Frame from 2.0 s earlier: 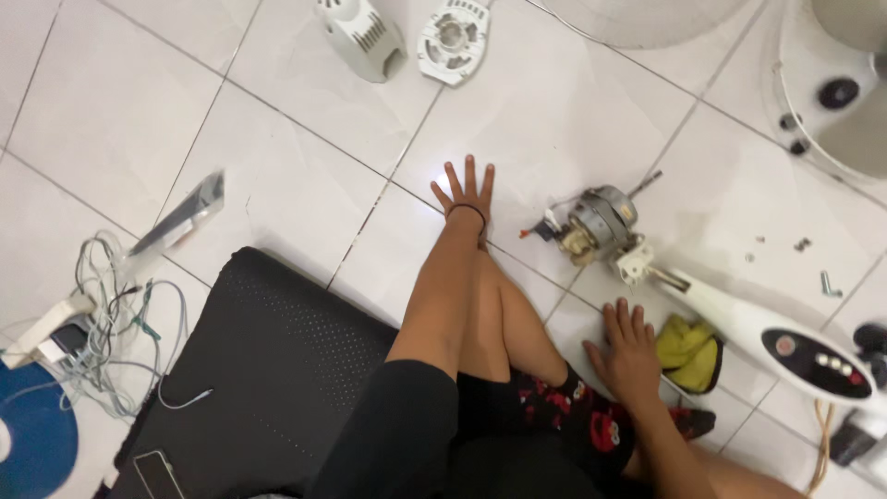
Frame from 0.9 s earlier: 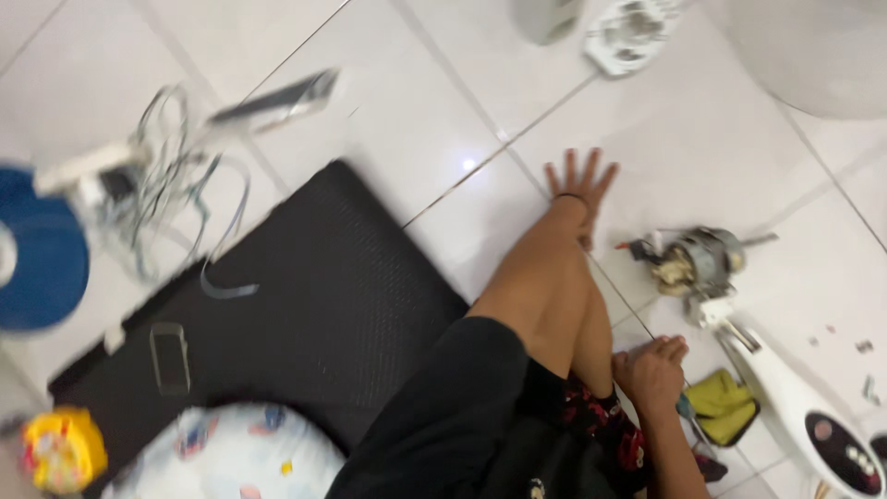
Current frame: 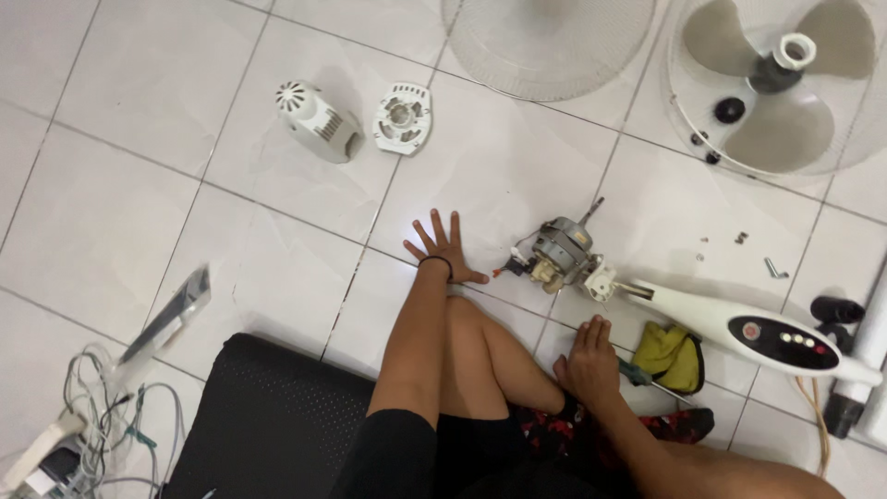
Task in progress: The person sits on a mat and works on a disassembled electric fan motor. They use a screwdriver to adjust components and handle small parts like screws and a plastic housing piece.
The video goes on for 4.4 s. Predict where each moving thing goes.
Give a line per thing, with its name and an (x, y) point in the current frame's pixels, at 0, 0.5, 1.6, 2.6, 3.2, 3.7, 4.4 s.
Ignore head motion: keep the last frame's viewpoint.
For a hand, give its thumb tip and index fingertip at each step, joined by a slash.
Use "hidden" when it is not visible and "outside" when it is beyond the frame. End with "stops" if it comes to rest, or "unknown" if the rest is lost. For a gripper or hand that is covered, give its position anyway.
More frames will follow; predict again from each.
white perforated motor cover plate: (402, 116) (402, 116) (402, 116) (524, 77) (508, 123) (499, 146) (499, 146)
white vented motor housing: (319, 121) (319, 121) (319, 121) (319, 121) (319, 121) (342, 121) (435, 117)
left hand: (486, 286)/(453, 213) (490, 284)/(455, 214) (495, 291)/(460, 220) (496, 297)/(467, 225) (507, 297)/(476, 224) (492, 266)/(476, 235) (493, 300)/(463, 227)
right hand: (565, 358)/(588, 323) (566, 357)/(590, 324) (528, 211)/(540, 168) (542, 116)/(541, 94) (465, 166)/(483, 112) (336, 174)/(310, 127) (451, 128)/(446, 98)

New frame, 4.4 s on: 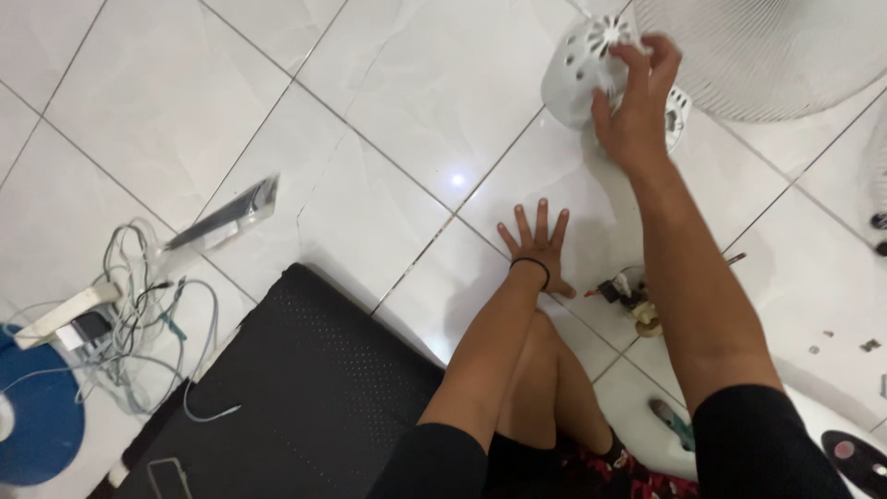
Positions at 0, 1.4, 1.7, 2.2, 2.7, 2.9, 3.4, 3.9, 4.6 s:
white vented motor housing: (589, 72) (524, 71) stops
wire fan grille with black center cap: (769, 35) outside outside outside stops
left hand: (572, 300)/(563, 209) (588, 289)/(573, 192) (589, 284)/(572, 188) (580, 285)/(570, 193) outside outside outside outside (778, 128)/(768, 124)
right hand: (603, 92)/(618, 51) (660, 96)/(673, 33) (640, 107)/(663, 42) (851, 173)/(880, 137) (845, 172)/outside (873, 154)/outside (871, 144)/outside (862, 146)/outside (830, 227)/(856, 198)

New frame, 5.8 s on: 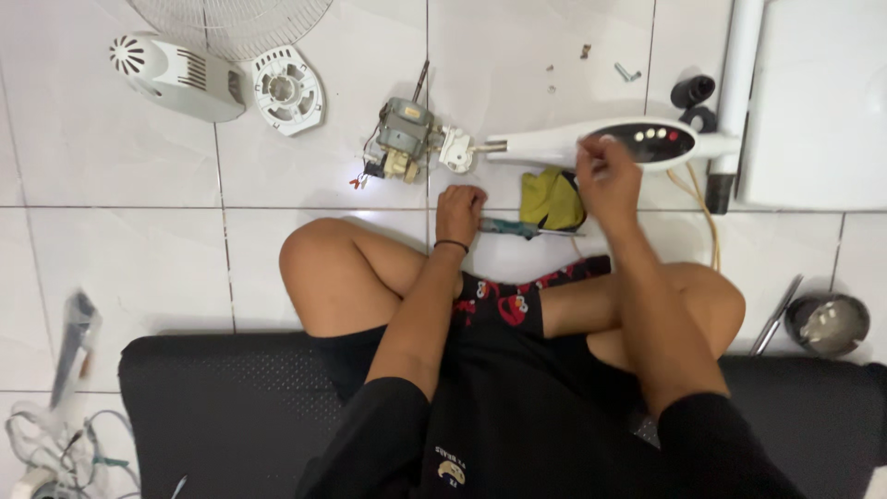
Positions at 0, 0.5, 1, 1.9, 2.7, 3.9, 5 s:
tiny metal screw: hidden hidden hidden (497, 315) (493, 295) (501, 300) (478, 302)
left hand: (481, 199)/(481, 197) (482, 211)/(486, 204) (485, 197)/(485, 194) (490, 282)/(500, 266) (487, 256)/(497, 229) (497, 281)/(498, 237) (477, 267)/(468, 250)
right hand: (583, 152)/(587, 143) outside (551, 110)/(553, 102) (507, 297)/(513, 289) (500, 274)/(511, 272) (506, 259)/(516, 254) (508, 264)/(519, 240)

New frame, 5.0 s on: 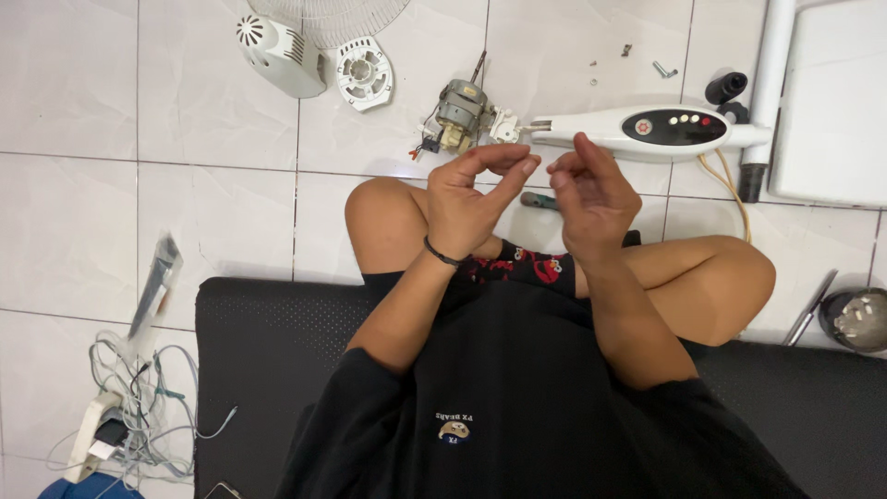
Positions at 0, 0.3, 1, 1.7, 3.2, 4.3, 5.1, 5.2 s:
tiny metal screw: (536, 161) (537, 166) (540, 178) (547, 180) hidden hidden hidden hidden
left hand: (529, 166)/(523, 150) (529, 176)/(518, 155) (533, 185)/(523, 162) (533, 191)/(540, 169) (386, 130)/(427, 122) (488, 175)/(486, 140) (508, 218)/(511, 153) (519, 224)/(527, 161)
right hand: (556, 174)/(569, 146) (567, 169)/(565, 152) (555, 183)/(545, 174) (553, 186)/(545, 184) (594, 127)/(579, 134) (532, 149)/(520, 153) (554, 221)/(555, 209) (546, 231)/(542, 219)

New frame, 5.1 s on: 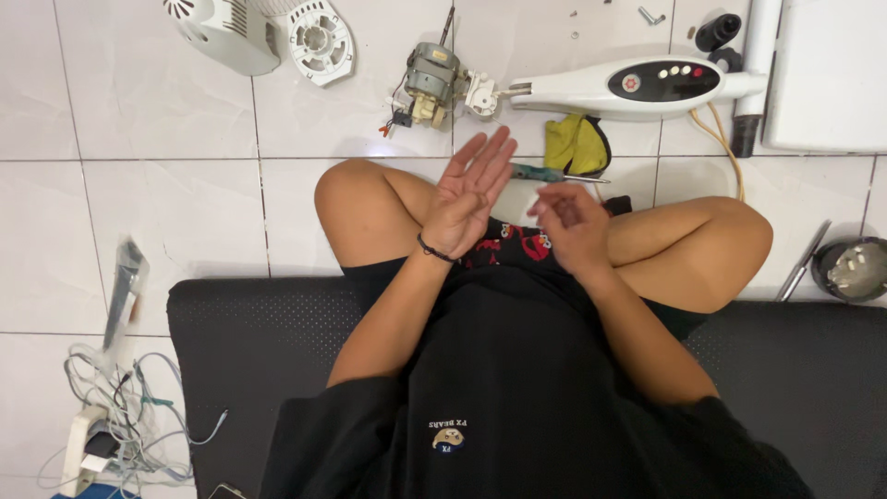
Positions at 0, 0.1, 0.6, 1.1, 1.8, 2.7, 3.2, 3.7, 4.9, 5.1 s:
white fan column with control panel: (635, 86) (635, 86) (635, 86) (635, 86) (635, 86) (635, 86) (619, 93) (593, 106) (586, 122) (592, 114)
gray metal fan motor: (431, 82) (431, 82) (431, 82) (431, 82) (431, 82) (431, 82) (431, 82) (420, 75) (436, 89) (446, 94)
tiny metal screw: hidden hidden (515, 213) (529, 203) (522, 193) (490, 143) (468, 141) (487, 128) hidden hidden
left hand: (487, 208)/(485, 137) (499, 213)/(503, 144) (509, 223)/(525, 161) (523, 210)/(530, 204) (514, 192)/(520, 192) (483, 148)/(482, 145) (463, 142)/(463, 144) (480, 130)/(479, 129) (485, 152)/(475, 147) (469, 143)/(460, 132)
right hand: (536, 205)/(536, 192) (529, 216)/(524, 205) (517, 224)/(516, 211) (535, 210)/(534, 199) (535, 200)/(529, 186) (528, 134)/(544, 79) (540, 117)/(537, 85) (530, 133)/(522, 95) (531, 159)/(521, 118) (537, 153)/(518, 119)

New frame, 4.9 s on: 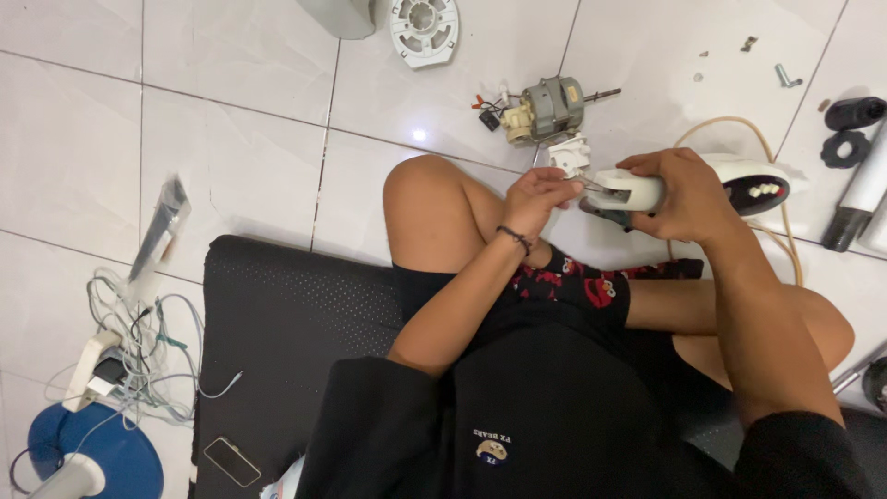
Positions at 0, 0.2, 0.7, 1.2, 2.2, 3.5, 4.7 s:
white fan column with control panel: (700, 189) (708, 180) (718, 175) (733, 176) (733, 176) (713, 171) (715, 169)
gray metal fan motor: (545, 109) (552, 116) (546, 116) (544, 124) (544, 124) (523, 116) (519, 107)
left hand: (575, 187)/(563, 176) (562, 175)/(553, 158) (560, 167)/(543, 160) (590, 174)/(583, 158) (606, 222)/(609, 187) (571, 141)/(570, 134) (559, 123)/(565, 113)
right hand: (635, 219)/(638, 174) (642, 213)/(632, 171) (652, 209)/(641, 159) (624, 183)/(632, 168) (632, 231)/(636, 225) (733, 138)/(736, 135) (752, 136)/(757, 134)

